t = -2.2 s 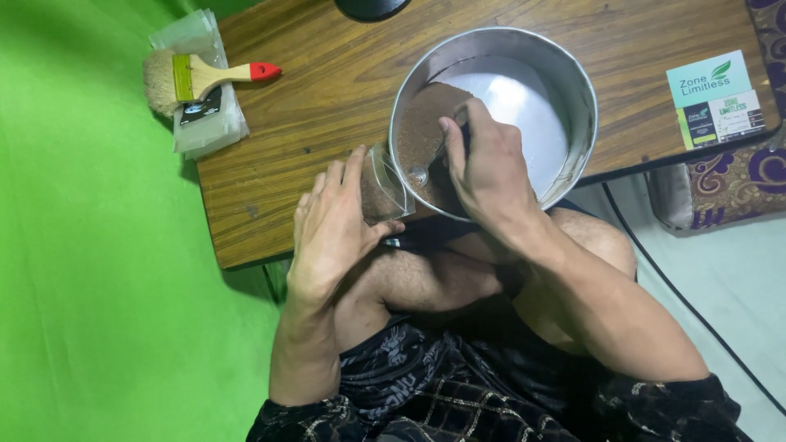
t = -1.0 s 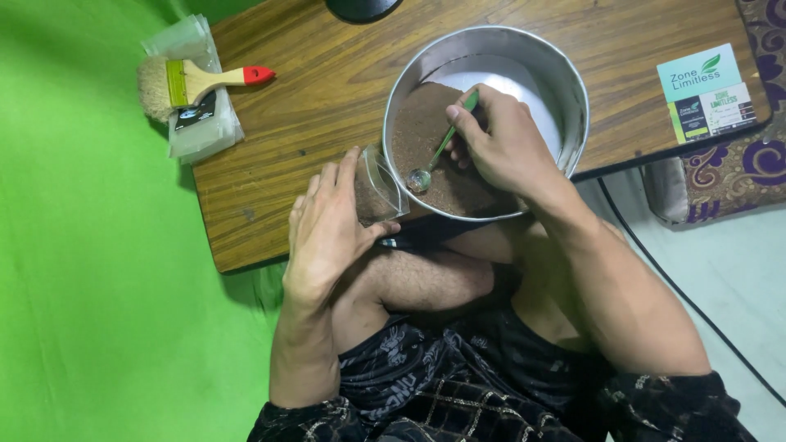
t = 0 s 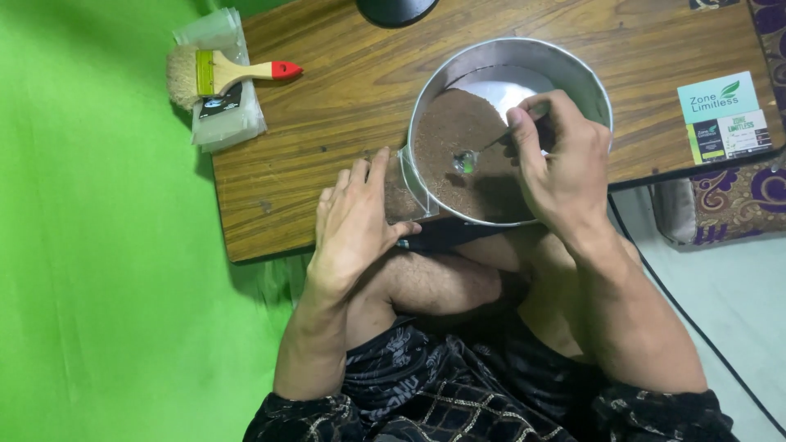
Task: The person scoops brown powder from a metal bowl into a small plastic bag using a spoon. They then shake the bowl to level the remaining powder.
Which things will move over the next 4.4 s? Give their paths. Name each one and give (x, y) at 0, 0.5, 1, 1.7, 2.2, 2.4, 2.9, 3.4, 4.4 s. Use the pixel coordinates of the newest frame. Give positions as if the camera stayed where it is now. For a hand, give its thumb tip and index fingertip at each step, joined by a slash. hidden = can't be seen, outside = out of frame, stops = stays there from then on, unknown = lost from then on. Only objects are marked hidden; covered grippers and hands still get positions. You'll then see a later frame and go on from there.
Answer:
small metal spoon: (500, 138) (487, 145) (465, 160) (461, 154) (482, 143) (494, 136) (468, 153) (532, 139) (514, 157)
small clear plastic bag of brown powder: (404, 192) (403, 190) (403, 190) (403, 191) (404, 190) (404, 193) (408, 192) (419, 203) (419, 212)
left hand: (411, 230)/(383, 150) (410, 231)/(382, 151) (413, 231)/(381, 149) (412, 232)/(383, 150) (412, 232)/(383, 151) (413, 232)/(383, 151) (416, 233)/(385, 152) (412, 236)/(401, 154) (413, 226)/(407, 167)
right hand: (517, 104)/(518, 118) (504, 108)/(505, 124) (469, 132)/(474, 143) (469, 121)/(473, 137) (499, 109)/(493, 126) (516, 103)/(506, 117) (480, 134)/(477, 137) (535, 110)/(543, 118) (514, 146)/(521, 151)

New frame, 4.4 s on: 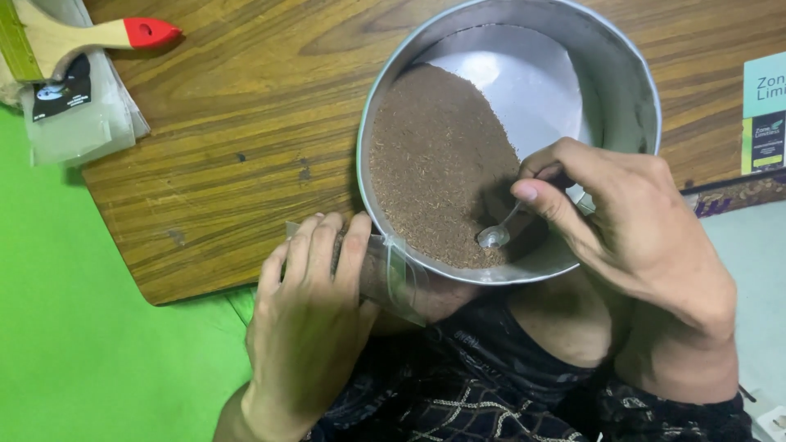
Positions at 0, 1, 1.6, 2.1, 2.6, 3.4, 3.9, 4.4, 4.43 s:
small metal spoon: (517, 206) (518, 199) (537, 203) (441, 284) (415, 308) (511, 164) (503, 159) (493, 162) (493, 162)
small clear plastic bag of brown powder: (383, 273) (388, 255) (383, 244) (374, 241) (369, 236) (366, 227) stops
left hand: (377, 284)/(359, 212) (374, 291)/(354, 196) (386, 286)/(344, 187) (387, 286)/(342, 193) (392, 278)/(338, 186) (392, 268)/(338, 179) stops
right hand: (517, 193)/(526, 193) (522, 169)/(529, 175) (590, 146)/(580, 161) (453, 262)/(452, 254) (439, 295)/(437, 293) (543, 124)/(533, 139) (534, 117)/(523, 130) (515, 124)/(508, 140) (516, 123)/(508, 140)

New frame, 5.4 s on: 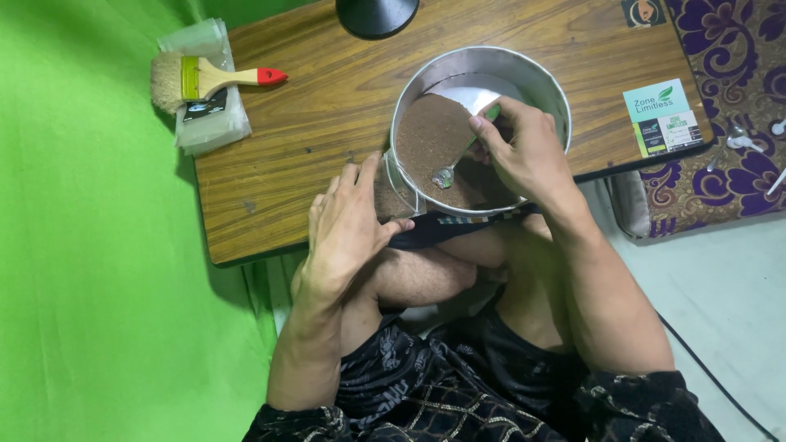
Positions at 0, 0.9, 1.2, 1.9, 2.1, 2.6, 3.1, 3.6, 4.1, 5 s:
small metal spoon: (469, 142) (463, 148) (482, 135) (471, 130) (491, 107) (471, 113) (458, 123) (462, 138) (472, 138) (444, 143)
small clear plastic bag of brown powder: (393, 190) (394, 190) (393, 189) (392, 185) (394, 180) (393, 164) (397, 168) (398, 171) (401, 174) (397, 178)
left hand: (409, 227)/(376, 157) (410, 227)/(378, 156) (409, 226)/(375, 153) (412, 227)/(373, 150) (411, 219)/(372, 145) (406, 197)/(372, 129) (406, 203)/(375, 136) (408, 207)/(375, 141) (405, 215)/(377, 141) (408, 218)/(376, 147)
right hand: (476, 118)/(475, 132) (467, 118)/(468, 138) (494, 105)/(492, 121) (483, 119)/(485, 117) (504, 97)/(505, 99) (483, 136)/(479, 124) (470, 147)/(468, 136) (473, 158)/(470, 150) (485, 146)/(479, 145) (462, 148)/(454, 146)

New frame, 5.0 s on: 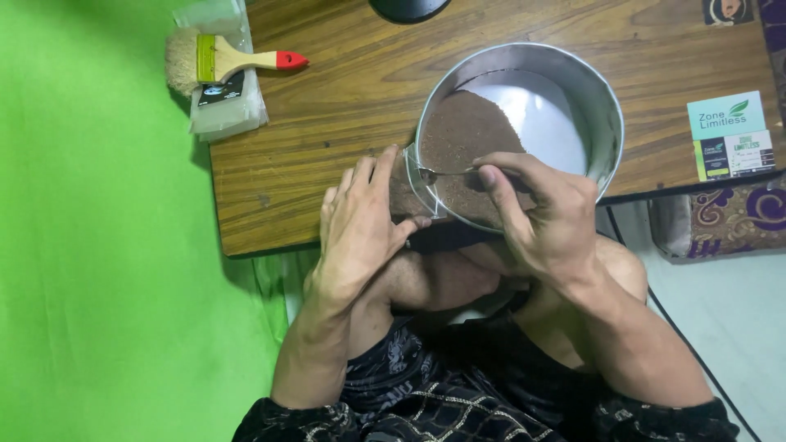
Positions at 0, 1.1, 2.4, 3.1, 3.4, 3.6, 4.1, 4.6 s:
round metal bowl: (519, 139) (519, 139) (524, 131) (525, 91) (514, 99) (512, 103) (523, 106) (518, 109)
small metal spoon: (462, 172) (627, 146) (758, 206) stops
small clear plastic bag of brown powder: (411, 188) (324, 207) (353, 156) (320, 225) stops
left hand: (420, 225)/(393, 148) (402, 192)/(367, 135) (407, 144)/(348, 100) (416, 108)/(414, 88) (398, 106)/(425, 99) (388, 104)/(409, 81) (393, 121)/(406, 86) (395, 129)/(399, 71)
right hand: (484, 166)/(476, 162) (699, 91)/(671, 89) (623, 90)/(630, 101) (638, 79)/(636, 69) (625, 84)/(617, 73) (639, 78)/(612, 61) (662, 85)/(625, 53) (660, 88)/(619, 51)

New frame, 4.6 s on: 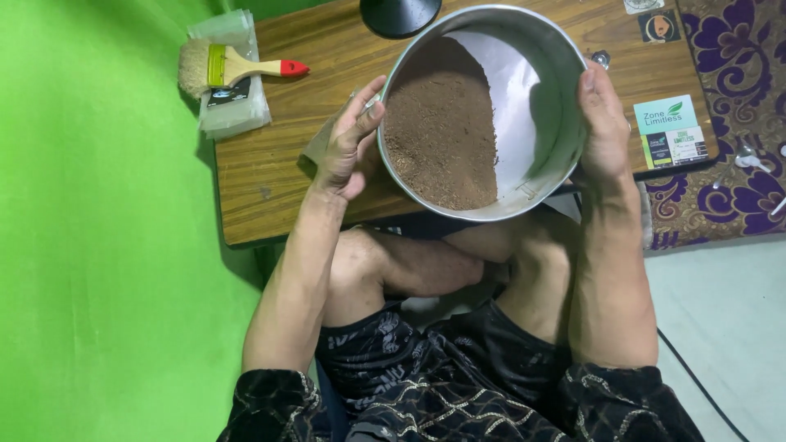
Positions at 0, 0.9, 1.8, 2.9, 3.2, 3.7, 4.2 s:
round metal bowl: (484, 113) (479, 132) stops
left hand: (380, 119)/(383, 81) (371, 94)/(387, 82) (339, 72)/(400, 90) (354, 78)/(414, 128) (339, 80)/(413, 111) (338, 78)/(402, 106) (330, 79)/(396, 105)
right hand: (584, 80)/(556, 60) (559, 78)/(544, 80) (571, 78)/(554, 79) (569, 77)/(552, 81) (566, 79)/(550, 78) stops

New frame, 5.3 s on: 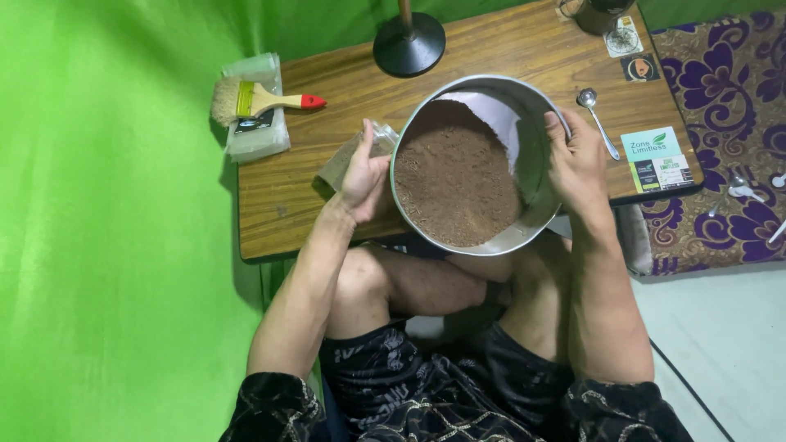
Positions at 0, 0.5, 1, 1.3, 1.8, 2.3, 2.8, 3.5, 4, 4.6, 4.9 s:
left hand: (364, 119)/(427, 150) (339, 106)/(395, 116) (357, 113)/(403, 131) (356, 114)/(406, 134) (363, 121)/(414, 148) (360, 129)/(406, 151) (354, 119)/(401, 136) (346, 119)/(391, 136) (346, 122)/(404, 140) (343, 123)/(392, 140) (346, 122)/(390, 138)
right hand: (551, 115)/(539, 110) (545, 114)/(534, 115) (534, 118)/(525, 117) (535, 116)/(525, 117) (540, 116)/(528, 121) (551, 113)/(542, 113) stops

